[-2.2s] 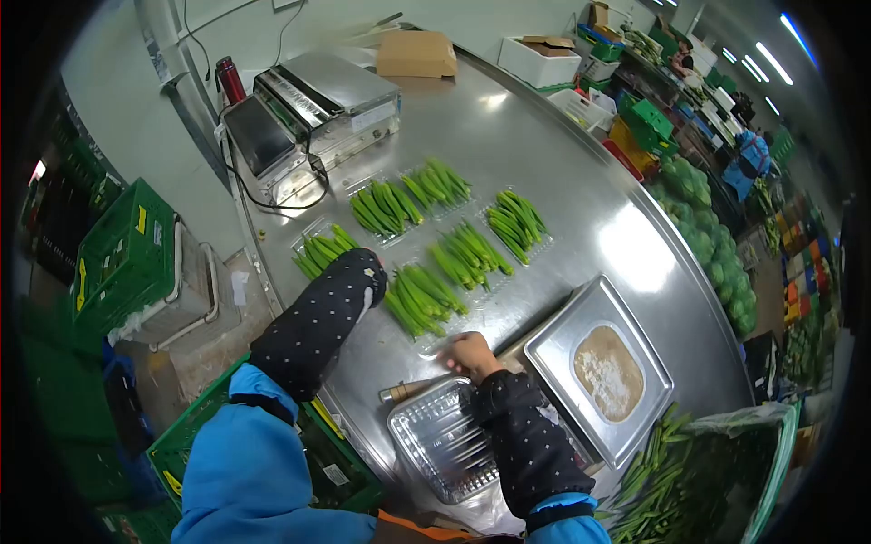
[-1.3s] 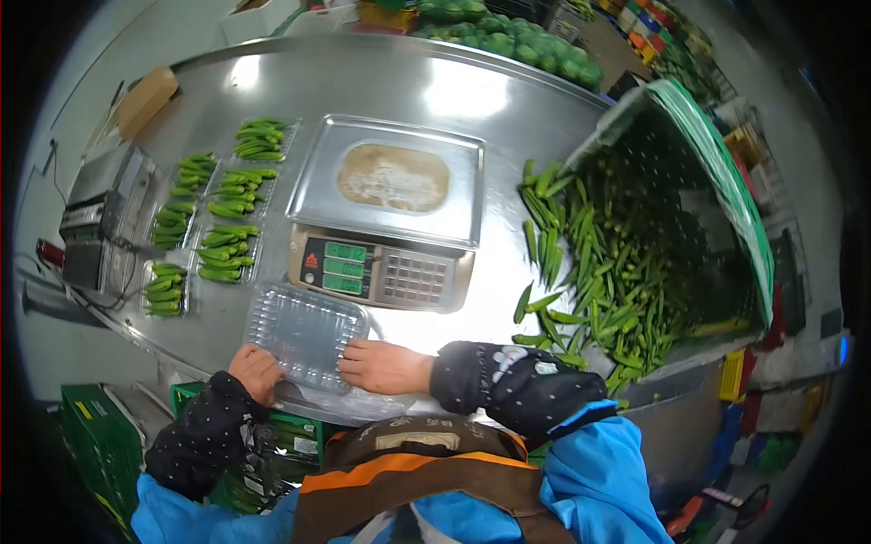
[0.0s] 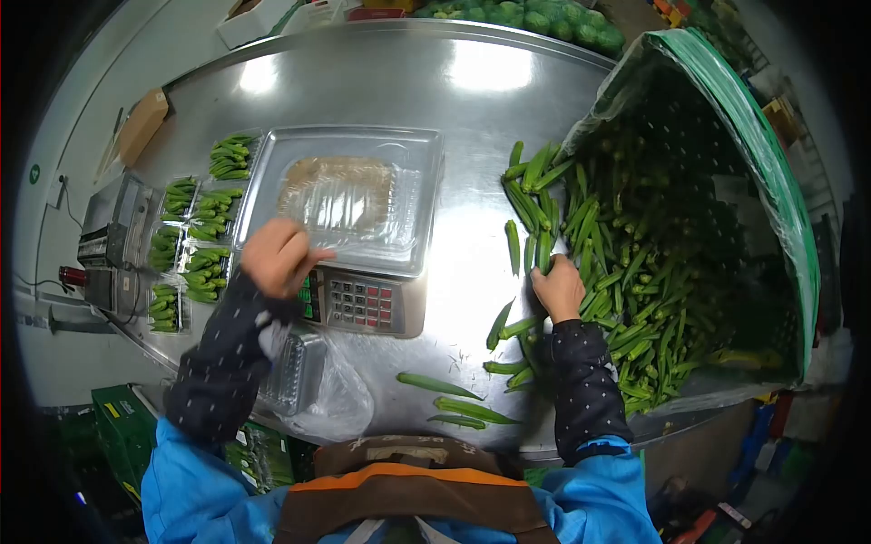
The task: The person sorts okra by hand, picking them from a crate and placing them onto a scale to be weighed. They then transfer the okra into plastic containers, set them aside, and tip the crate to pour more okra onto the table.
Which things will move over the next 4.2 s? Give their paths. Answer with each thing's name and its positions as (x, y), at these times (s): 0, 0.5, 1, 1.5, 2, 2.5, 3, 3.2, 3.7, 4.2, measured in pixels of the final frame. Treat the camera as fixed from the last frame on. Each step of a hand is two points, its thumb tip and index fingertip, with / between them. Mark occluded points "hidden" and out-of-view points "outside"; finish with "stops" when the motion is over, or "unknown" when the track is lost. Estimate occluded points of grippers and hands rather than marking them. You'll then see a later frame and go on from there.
small handful of okra: (544, 253) (613, 367) hidden hidden hidden hidden hidden hidden hidden hidden
handful of okra pods: (528, 201) (528, 201) (515, 195) (544, 191) (532, 203) (501, 138) (669, 326) (656, 497) hidden hidden
left hand: (325, 257)/(302, 252) (254, 397)/(254, 393) (242, 414)/(245, 402) (258, 404)/(263, 394) (259, 403)/(262, 395) (260, 404)/(263, 397) (283, 379)/(289, 375) (316, 369)/(324, 366) (425, 426)/(439, 429) (456, 417)/(467, 415)
right hand: (539, 269)/(553, 263) (603, 387)/(599, 379) (520, 212)/(527, 196) (542, 210)/(561, 205) (531, 226)/(537, 226) (510, 144)/(516, 134) (660, 353)/(654, 320) (641, 506)/(651, 489) (585, 403)/(586, 395) (598, 426)/(607, 411)

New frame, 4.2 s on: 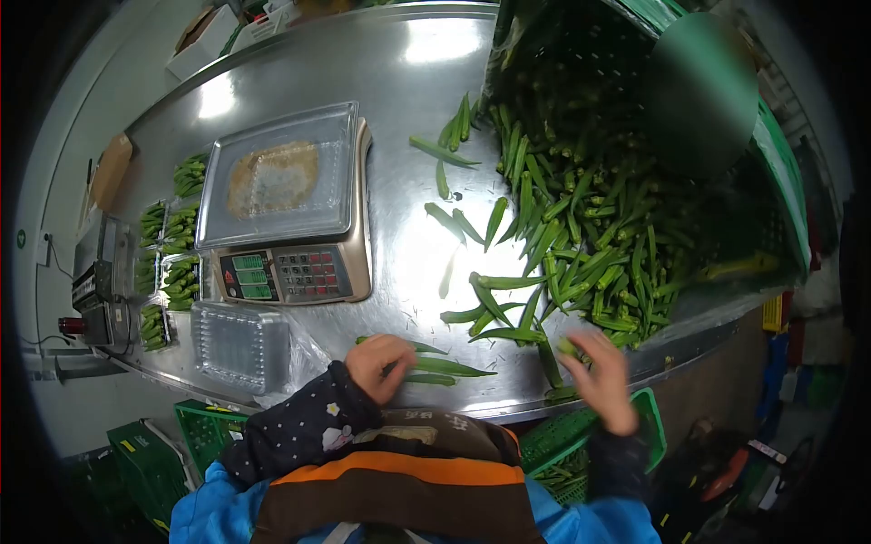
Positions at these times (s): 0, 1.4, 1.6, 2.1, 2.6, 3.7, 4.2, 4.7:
short okra pod: (444, 220) (444, 220) (438, 216) (655, 445) hidden hidden hidden hidden
slender okra pod: (446, 275) (446, 275) (446, 275) (448, 273) (534, 441) hidden hidden hidden
bunch of long okra pods: hidden hidden hidden hidden hidden (419, 357) (415, 355) (357, 349)
left hand: (403, 365)/(413, 360) (400, 381)/(410, 369) (387, 383)/(397, 374) (442, 305)/(434, 282) (519, 461)/(537, 434) (441, 345)/(448, 330) (438, 341)/(443, 320) (373, 336)/(371, 330)
right hand: (564, 358)/(571, 338) (477, 204)/(489, 193) (447, 230)/(451, 208) (646, 463)/(666, 442) (538, 436)/(534, 418) (517, 335)/(532, 328) (531, 332)/(541, 323) (474, 346)/(476, 331)

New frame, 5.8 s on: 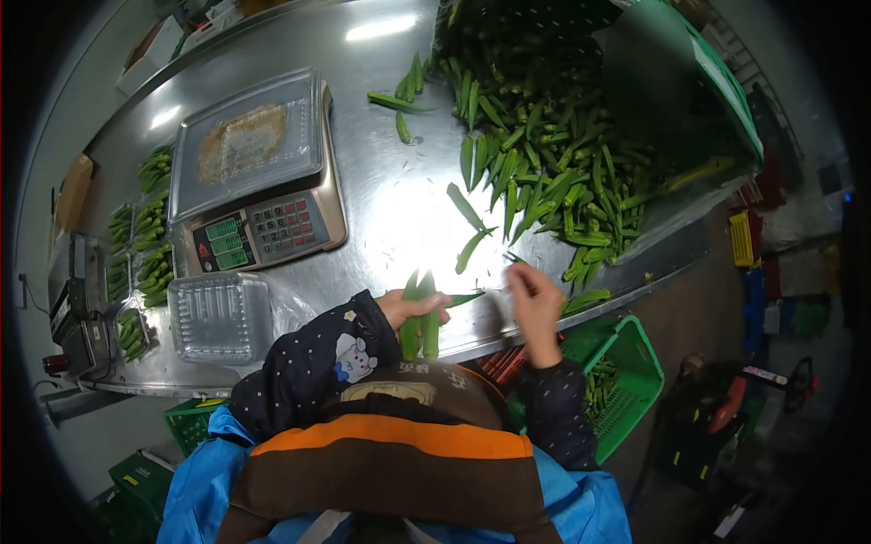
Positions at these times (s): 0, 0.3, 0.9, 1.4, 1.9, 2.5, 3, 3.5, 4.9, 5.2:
bunch of long okra pods: (419, 318) (414, 304) (427, 315) (431, 314) (441, 319) (444, 315) (442, 298) (418, 300) (405, 310) (415, 293)
thick okra pod: (585, 301) (585, 301) (585, 301) (553, 303) (539, 302) hidden hidden hidden hidden hidden
green okra pod: hidden hidden hidden hidden hidden hidden hidden hidden (530, 201) (475, 262)
left hand: (440, 307)/(442, 300) (442, 304)/(445, 275) (441, 314)/(458, 288) (450, 303)/(456, 291) (438, 283)/(475, 289) (436, 274)/(466, 283) (436, 266)/(456, 263) (418, 276)/(434, 269) (404, 300)/(421, 273) (411, 276)/(424, 257)
right hand: (506, 281)/(513, 268) (520, 282)/(528, 272) (601, 296)/(597, 283) (537, 301)/(538, 290) (554, 316)/(552, 300) (555, 268)/(553, 267) (561, 266)/(582, 260) (630, 414)/(632, 402) (528, 215)/(552, 199) (476, 287)/(482, 267)

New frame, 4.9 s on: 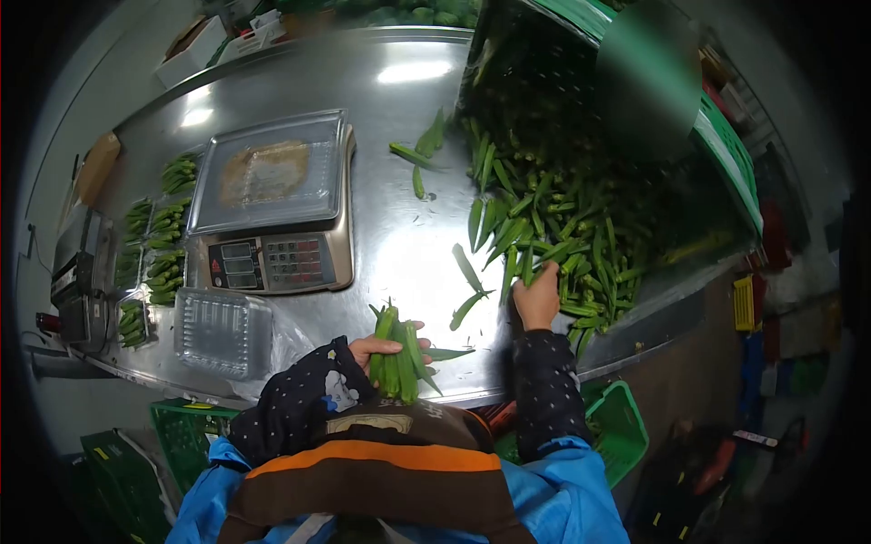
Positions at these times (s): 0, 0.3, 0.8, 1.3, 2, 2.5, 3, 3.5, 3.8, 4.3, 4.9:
bunch of long okra pods: (397, 356) (406, 343) (357, 324) (295, 141) (289, 166) (289, 168) (281, 170) stops
green okra pod: (529, 268) (466, 324) (357, 315) hidden hidden hidden hidden hidden hidden hidden hidden
green okra pod: hidden hidden hidden hidden hidden hidden (545, 242) (466, 209) (255, 160) (263, 166) hidden
left hand: (396, 350)/(417, 326) (406, 329)/(422, 311) (364, 331)/(376, 303) (287, 181)/(299, 133) (266, 215)/(273, 159) (261, 170)/(278, 156) (294, 259)/(303, 239) (318, 353)/(324, 339) (289, 366)/(295, 358) (219, 325)/(223, 315) (240, 185)/(230, 198)
right hand: (526, 281)/(550, 267) (464, 348)/(472, 329) (331, 361)/(359, 336) (416, 341)/(426, 315) (453, 347)/(462, 329) (496, 302)/(505, 289) (535, 247)/(541, 237) (458, 219)/(466, 197) (274, 175)/(263, 147) (314, 158)/(315, 140) (287, 181)/(298, 170)

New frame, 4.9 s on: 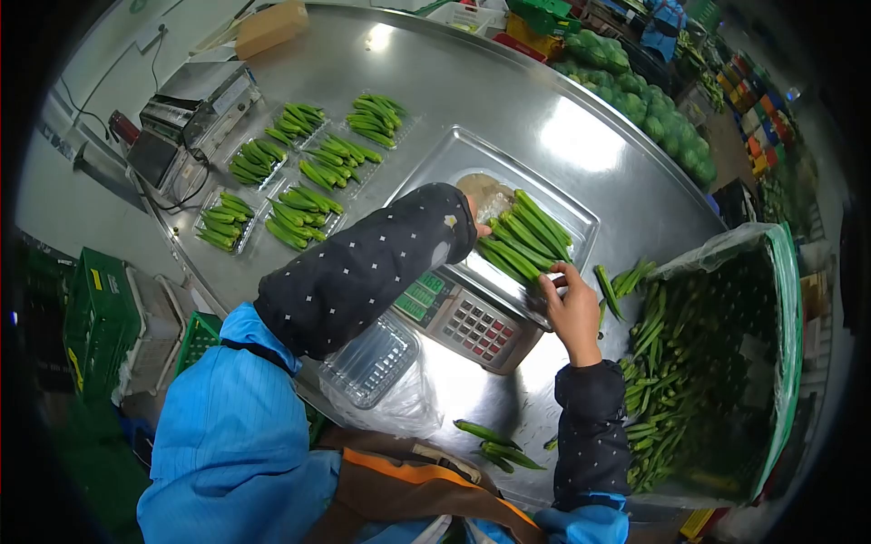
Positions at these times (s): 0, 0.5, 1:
long okra pod: (509, 264) (526, 276) (518, 259)
left hand: (488, 234)/(463, 232) (488, 255)/(482, 254) (470, 221)/(475, 215)
right hand: (544, 279)/(555, 272) (542, 309)/(550, 294) (538, 284)/(550, 270)

